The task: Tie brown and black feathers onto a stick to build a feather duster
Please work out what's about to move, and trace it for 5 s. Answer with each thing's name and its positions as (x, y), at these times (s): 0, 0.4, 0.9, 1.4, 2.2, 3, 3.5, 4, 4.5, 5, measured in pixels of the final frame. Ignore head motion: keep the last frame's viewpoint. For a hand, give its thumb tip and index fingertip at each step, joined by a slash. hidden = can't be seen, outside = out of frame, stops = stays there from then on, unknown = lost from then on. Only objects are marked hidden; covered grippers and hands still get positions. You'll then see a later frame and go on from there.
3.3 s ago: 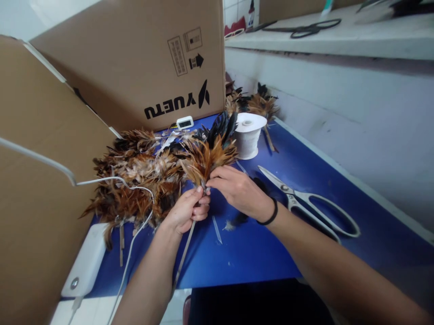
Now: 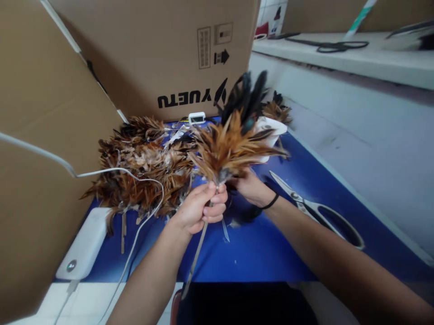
feather duster with brown and black feathers on a stick: (222, 164) (206, 154) (224, 163) (230, 167) (228, 167) stops
small tuft of brown feathers: (221, 184) (242, 181) (259, 170) (259, 169) (251, 171) (243, 174) (236, 177) hidden hidden hidden
left hand: (217, 183)/(221, 193) (205, 175)/(207, 182) (218, 184)/(218, 193) (224, 188)/(224, 197) (223, 186)/(224, 194) (229, 188)/(229, 197) (228, 188)/(226, 195) (225, 186)/(232, 199) (229, 187)/(227, 199) (228, 185)/(224, 195)

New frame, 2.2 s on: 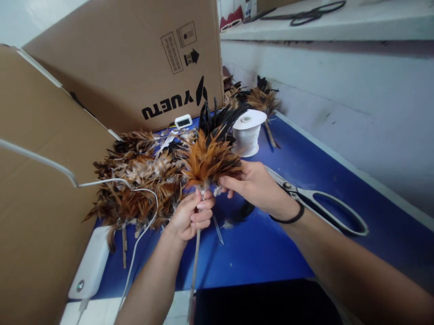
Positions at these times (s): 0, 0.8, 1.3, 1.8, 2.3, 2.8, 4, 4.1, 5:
small tuft of brown feathers: (227, 172) (221, 176) (215, 179) hidden hidden hidden hidden hidden hidden
left hand: (202, 191)/(205, 199) (207, 193)/(211, 201) (208, 192)/(209, 199) (207, 190)/(216, 202) (210, 191)/(213, 202) (209, 189)/(209, 199) (210, 188)/(208, 199) stops
right hand: (216, 179)/(219, 179) (215, 180)/(215, 176) (212, 194)/(209, 179) (211, 188)/(213, 185) (210, 189)/(213, 188) (208, 186)/(210, 184) (207, 185)/(210, 187) (207, 185)/(210, 187) (209, 186)/(214, 188)

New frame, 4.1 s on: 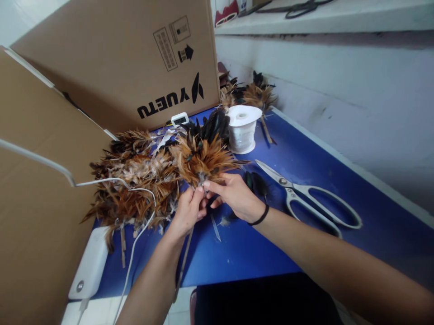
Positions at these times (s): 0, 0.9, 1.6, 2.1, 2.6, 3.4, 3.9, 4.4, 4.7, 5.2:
left hand: (205, 186)/(204, 196) (204, 185)/(202, 198) (202, 185)/(205, 200) (205, 188)/(213, 196) (206, 190)/(211, 200) (208, 191)/(209, 202) (204, 186)/(206, 198) (208, 189)/(207, 199) (206, 188)/(209, 197) (191, 187)/(197, 195)
right hand: (203, 183)/(206, 185) (205, 185)/(210, 186) (208, 184)/(214, 184) (207, 185)/(211, 184) (203, 186)/(209, 185) (208, 189)/(209, 186) (211, 181)/(216, 177) (208, 184)/(212, 192) (208, 184)/(211, 195) (201, 185)/(197, 188)

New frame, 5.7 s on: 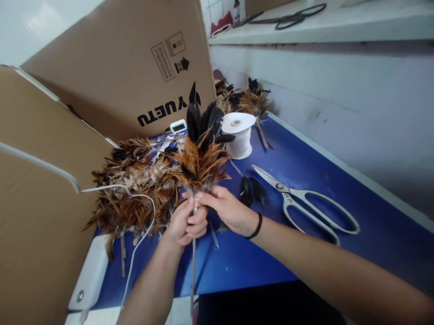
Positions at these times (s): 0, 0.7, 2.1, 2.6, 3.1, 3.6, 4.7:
feather duster with brown and black feathers on a stick: (197, 175) (198, 176) hidden (198, 178) (194, 174) (189, 170) (191, 174)
small downy feather: hidden hidden hidden hidden hidden (116, 219) (197, 183)
right hand: (195, 193)/(191, 197) (205, 180)/(206, 193) (160, 232)/(166, 230) (167, 211)/(168, 217) (130, 243)/(137, 247) (120, 217)/(122, 215) (200, 187)/(202, 186)

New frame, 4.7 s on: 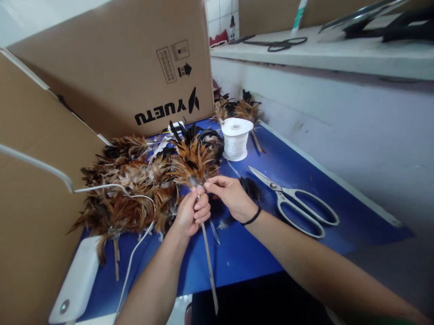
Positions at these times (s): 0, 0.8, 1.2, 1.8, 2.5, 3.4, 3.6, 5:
feather duster with brown and black feathers on a stick: (195, 172) (202, 174) (201, 177) (202, 177) (200, 175) (170, 166) (170, 165) (177, 166)
strip of translucent white ribbon: (233, 169) (233, 169) (233, 169) (233, 169) (233, 169) (231, 166) (235, 168) (239, 110)
left hand: (197, 186)/(203, 194) (206, 189)/(210, 202) (206, 191)/(209, 206) (207, 192)/(207, 205) (204, 189)/(204, 205) (177, 181)/(183, 187) (177, 182)/(182, 188) (184, 182)/(187, 189)
right hand: (204, 184)/(206, 184) (211, 187)/(210, 190) (209, 187)/(209, 193) (207, 187)/(207, 191) (213, 182)/(212, 189) (235, 176)/(232, 177) (238, 172)/(241, 171) (243, 90)/(237, 90)

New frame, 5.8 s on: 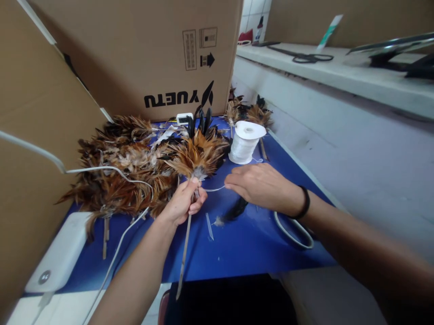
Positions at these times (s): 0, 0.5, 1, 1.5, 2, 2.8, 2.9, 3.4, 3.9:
feather duster with brown and black feathers on a stick: (199, 163) (195, 162) (192, 162) (207, 171) (195, 165) (211, 175) (212, 177) (206, 172) (205, 170)
strip of translucent white ribbon: (218, 189) (223, 192) (224, 196) (221, 192) (224, 196) (221, 190) (223, 189) (234, 193) (227, 206)
left hand: (199, 177)/(202, 188) (198, 176)/(203, 189) (195, 174)/(200, 187) (209, 183)/(214, 198) (198, 177)/(205, 192) (215, 190)/(210, 203) (217, 194)/(212, 207) (211, 188)/(206, 202) (209, 183)/(210, 201)
right hand: (229, 183)/(232, 188) (234, 187)/(238, 192) (235, 192)/(240, 198) (227, 186)/(232, 189) (236, 190)/(240, 195) (230, 181)/(235, 185) (233, 176)/(238, 180) (253, 181)/(254, 187) (239, 201)/(236, 207)

